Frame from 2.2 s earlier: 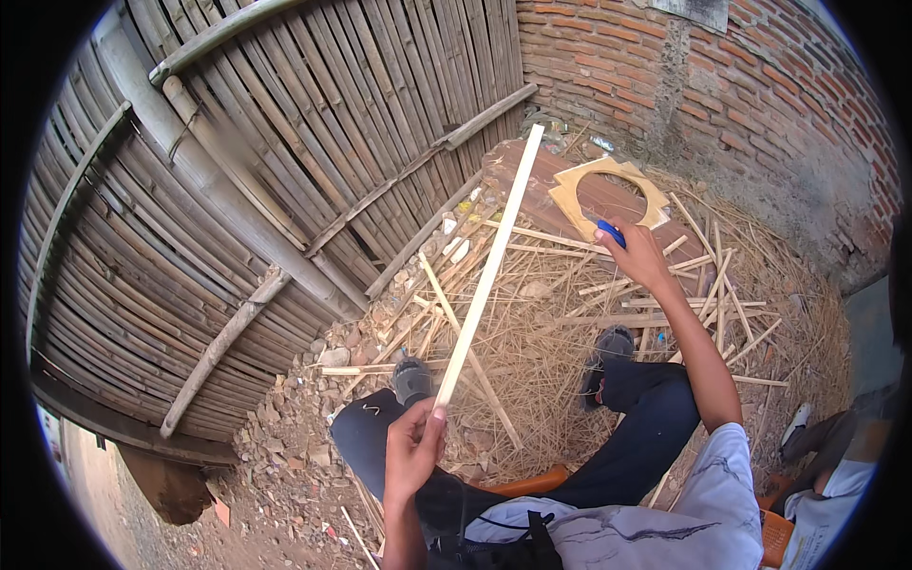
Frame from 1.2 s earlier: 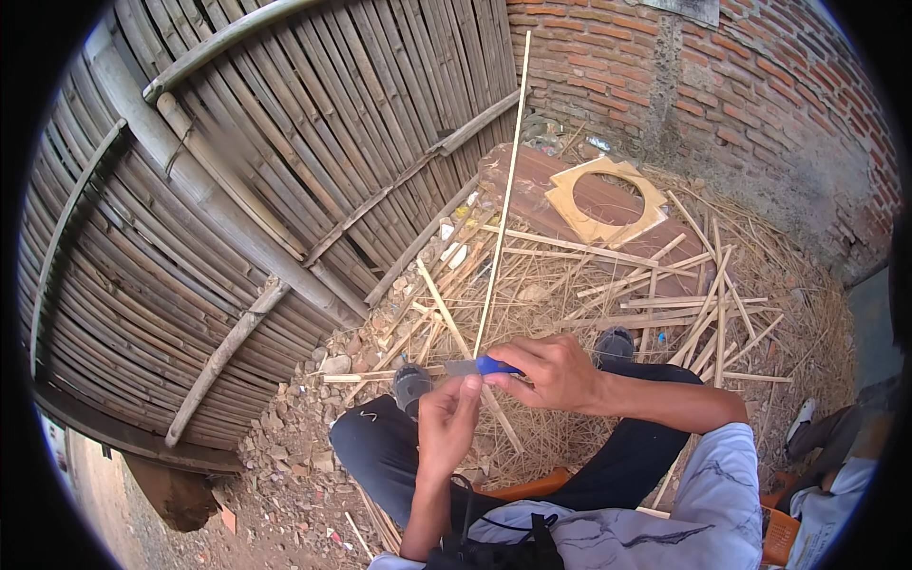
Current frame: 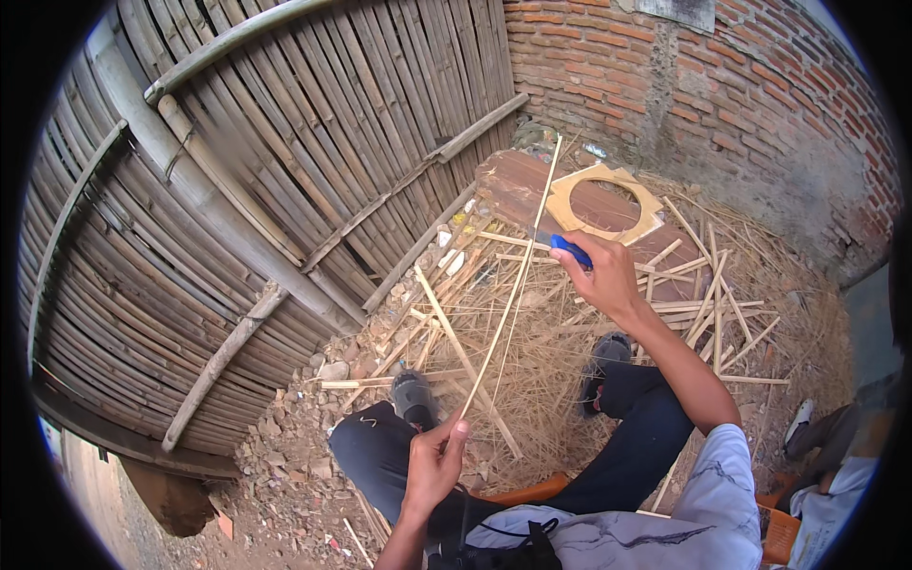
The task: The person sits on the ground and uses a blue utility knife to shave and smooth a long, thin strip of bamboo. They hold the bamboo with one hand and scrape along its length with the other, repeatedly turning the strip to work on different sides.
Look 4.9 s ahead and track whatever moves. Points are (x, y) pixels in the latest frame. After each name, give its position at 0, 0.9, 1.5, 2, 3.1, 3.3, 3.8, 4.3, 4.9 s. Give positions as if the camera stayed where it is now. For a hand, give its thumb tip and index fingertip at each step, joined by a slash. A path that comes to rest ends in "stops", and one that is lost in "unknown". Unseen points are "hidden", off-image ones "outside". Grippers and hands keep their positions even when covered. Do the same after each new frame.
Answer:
blue utility knife: (566, 248) (591, 231) (573, 282) (608, 254) (580, 271) (524, 330) (514, 340) (558, 274) (582, 229)
long thin bamboo strip: (519, 281) (145, 344) (471, 317) (504, 310) (564, 226) (560, 196) (538, 193) (544, 215) (535, 250)
left hand: (466, 425)/(462, 405) (193, 359)/(202, 347) (441, 349)/(443, 329) (476, 342)/(510, 333) (448, 397)/(451, 416) (470, 388)/(469, 398) (481, 379)/(476, 388) (468, 401)/(463, 408) (451, 421)/(444, 428)
right hand: (557, 248)/(565, 237) (575, 231)/(579, 228) (562, 248)/(534, 248) (585, 238)/(573, 245) (573, 280)/(569, 263) (516, 345)/(527, 319) (514, 351)/(522, 325) (546, 287)/(554, 266) (568, 239)/(575, 227)

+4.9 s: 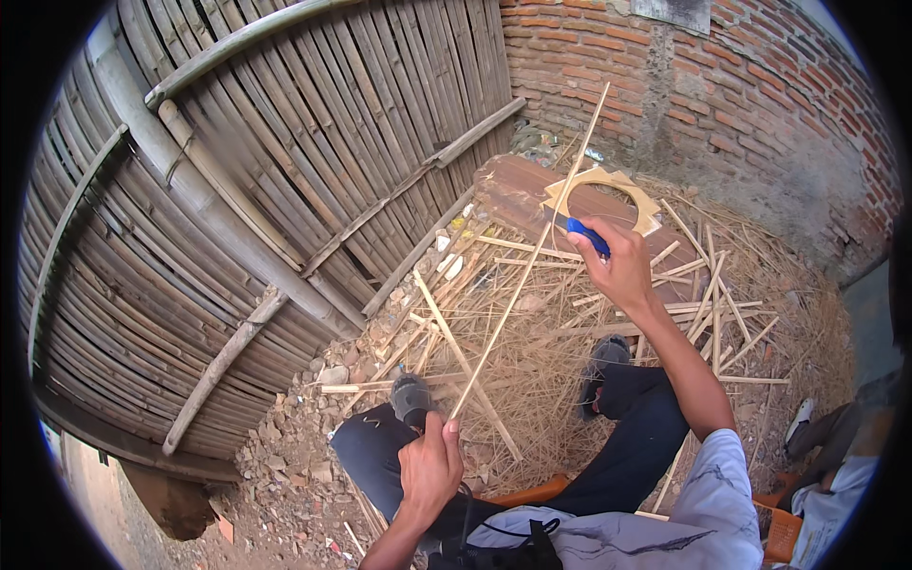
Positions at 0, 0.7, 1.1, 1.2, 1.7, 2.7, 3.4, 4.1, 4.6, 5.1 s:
blue utility knife: (581, 232) (591, 227) (581, 248) (590, 248) (591, 253) (581, 251) (579, 251) (574, 247) (666, 183) (619, 222)
long thin bamboo strip: (536, 254) (529, 277) (542, 254) (549, 254) (551, 263) (536, 265) (532, 269) (524, 275) (540, 325) (473, 285)
left hand: (452, 421)/(445, 429) (437, 445)/(436, 452) (470, 414)/(481, 399) (474, 413)/(483, 397) (462, 425)/(480, 417) (442, 430)/(455, 419) (441, 431)/(464, 434) (445, 432)/(465, 429) (430, 453)/(442, 446) (416, 422)/(444, 428)
right hand: (567, 242)/(575, 230) (579, 231)/(586, 224) (568, 255)/(578, 239) (575, 254)/(584, 239) (575, 260)/(586, 242) (566, 259)/(578, 239) (567, 259)/(579, 239) (564, 255)/(573, 238) (647, 182)/(653, 179) (611, 222)/(615, 219)

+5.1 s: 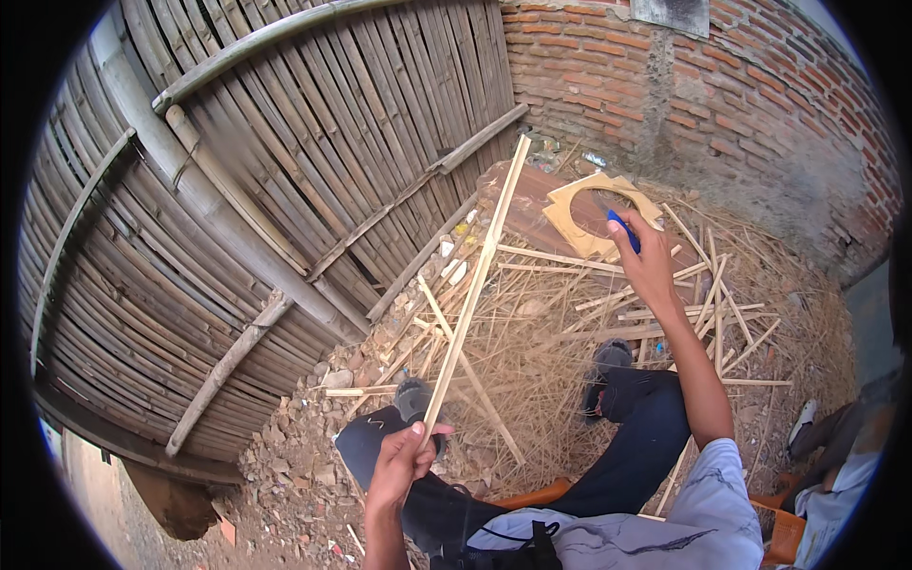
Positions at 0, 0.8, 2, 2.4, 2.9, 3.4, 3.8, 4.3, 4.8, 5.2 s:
blue utility knife: (620, 225) (503, 360) (566, 256) (617, 200) (660, 210) (526, 314) (519, 332) (502, 362) (490, 370) (525, 315)
long thin bamboo strip: (477, 288) (524, 214) (531, 279) (539, 304) (488, 318) (488, 273) (510, 259) (511, 233) (492, 215) (508, 238)
left hand: (421, 422)/(448, 429) (481, 391)/(477, 368) (464, 434)/(473, 421) (453, 446)/(454, 431) (411, 452)/(424, 446) (440, 402)/(473, 406) (454, 398)/(478, 420) (479, 395)/(485, 416) (508, 382)/(493, 385) (488, 387)/(481, 400)
right hand: (612, 225)/(616, 223) (500, 378)/(507, 349) (558, 263)/(569, 248) (607, 201)/(615, 200) (654, 205)/(659, 210) (521, 330)/(531, 307) (514, 347)/(523, 323) (499, 377)/(507, 354) (496, 386)/(499, 362) (520, 330)/(530, 309)

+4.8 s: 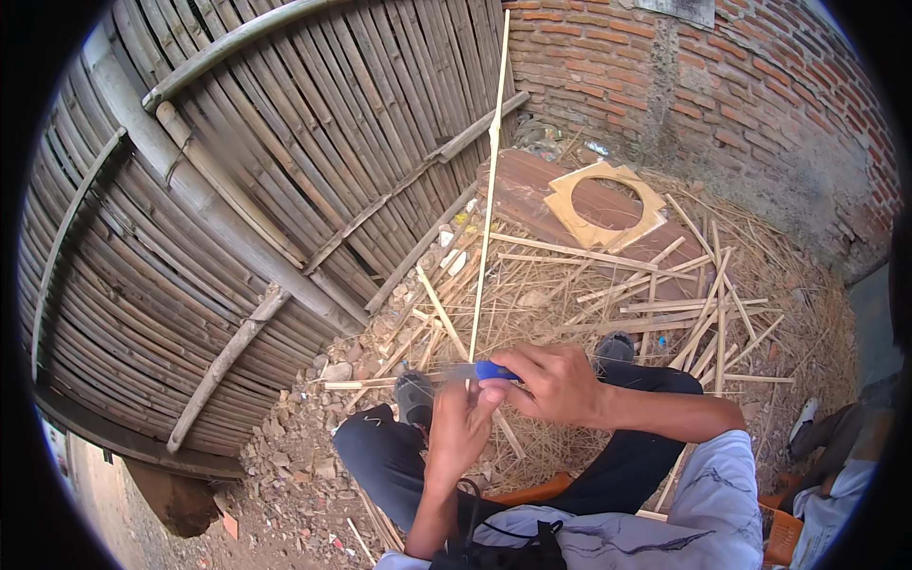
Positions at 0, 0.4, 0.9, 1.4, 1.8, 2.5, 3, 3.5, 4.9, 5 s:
blue utility knife: (486, 370) (522, 313) (564, 249) (559, 249) (615, 199) (619, 227) (619, 263) (553, 301) (543, 344) (542, 350)
long thin bamboo strip: (489, 207) (506, 231) (520, 265) (517, 270) (516, 280) (364, 308) (334, 411) (351, 502) hidden hidden
flat pale bamboo strip: (469, 362) (469, 362) (469, 362) (469, 362) (469, 362) (469, 362) (469, 362) (469, 362) (537, 370) (529, 372)
left hand: (504, 382)/(489, 384) (484, 388)/(476, 399) (469, 416)/(466, 429) (453, 415)/(463, 441) (447, 425)/(452, 450) (346, 355)/(340, 352) (330, 444)/(325, 441) (370, 550)/(359, 549) (326, 468)/(307, 459) (312, 446)/(289, 433)
right hand: (491, 386)/(495, 362) (517, 329)/(528, 306) (556, 261)/(566, 247) (551, 259)/(560, 245) (604, 197)/(612, 196) (607, 229)/(616, 219) (614, 272)/(619, 264) (557, 309)/(562, 303) (531, 355)/(518, 340) (531, 358)/(515, 349)

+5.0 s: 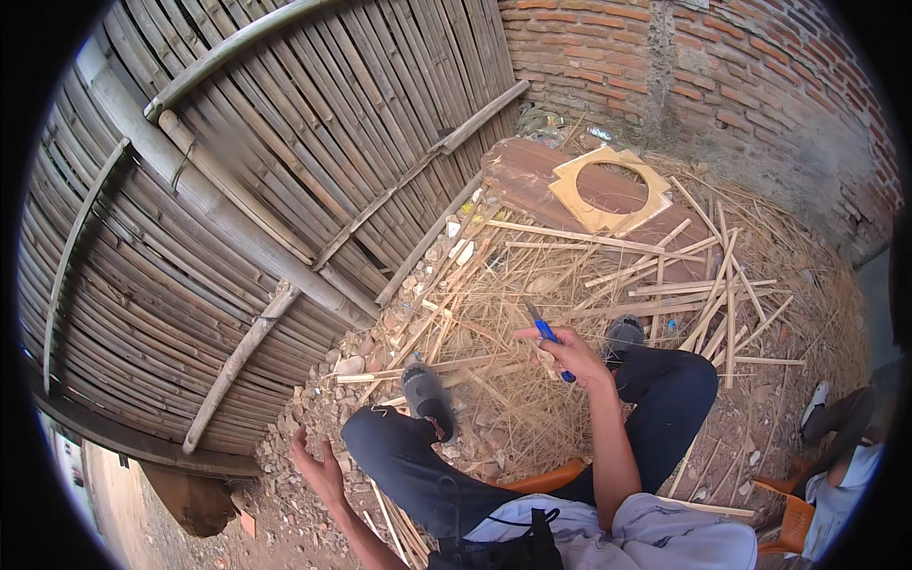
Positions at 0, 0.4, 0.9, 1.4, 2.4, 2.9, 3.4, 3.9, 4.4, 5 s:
blue utility knife: (549, 335) (495, 361) (526, 348) (567, 334) (685, 328) (667, 385) (651, 427) (669, 377) (644, 340) (564, 294)
flat pale bamboo strip: (536, 356) (472, 346) (452, 344) (376, 337) (438, 321) stops
wide bamboo strip with rough end: hidden hidden hidden hidden hidden hidden (686, 378) (701, 357) (673, 326) (587, 266)
left hand: (326, 439)/(302, 428) (484, 417)/(458, 380) (416, 386)/(408, 380) (273, 404)/(245, 401) (411, 377)/(404, 358) (416, 379)/(411, 362) (413, 393)/(407, 375) (423, 387)/(417, 369) (423, 379)/(419, 361) (422, 356)/(419, 335)
right hand: (538, 343)/(522, 334) (475, 366)/(461, 365) (501, 358)/(490, 344) (555, 343)/(561, 326) (671, 330)/(675, 321) (627, 435)/(633, 441) (639, 424)/(642, 427) (678, 352)/(670, 353) (660, 308)/(653, 309) (548, 262)/(541, 279)

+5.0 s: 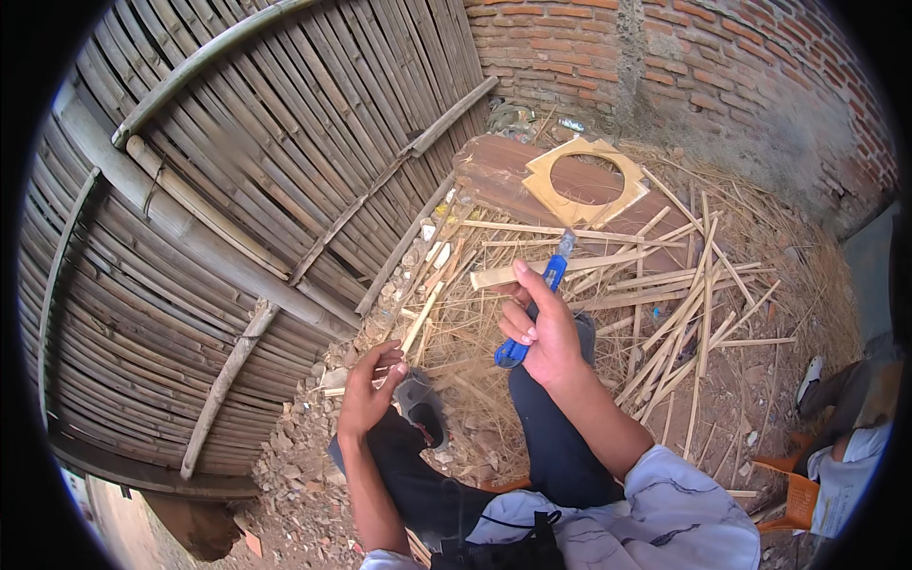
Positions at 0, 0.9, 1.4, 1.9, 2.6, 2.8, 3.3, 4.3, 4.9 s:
blue utility knife: (540, 296) (579, 263) (557, 260) (466, 371) (581, 267) (569, 280) (560, 290) (574, 280) (506, 343)
wide bamboo strip with rough end: (563, 266) (483, 230) (491, 321) (451, 378) (466, 396) (471, 406) (474, 404) (452, 409) (461, 397)
left hand: (402, 366)/(397, 345) (395, 439)/(399, 432) (324, 463)/(331, 457) (363, 480)/(310, 422) (432, 470)/(450, 471) (438, 470)/(455, 465) (461, 422)/(489, 410) (465, 408)/(455, 382) (462, 408)/(462, 384)
right hand: (521, 264)/(515, 283) (545, 284)/(536, 266) (563, 268)/(537, 236) (475, 380)/(463, 359) (535, 286)/(523, 269) (518, 306)/(511, 300) (508, 315)/(502, 312) (525, 299)/(524, 287) (501, 360)/(509, 335)

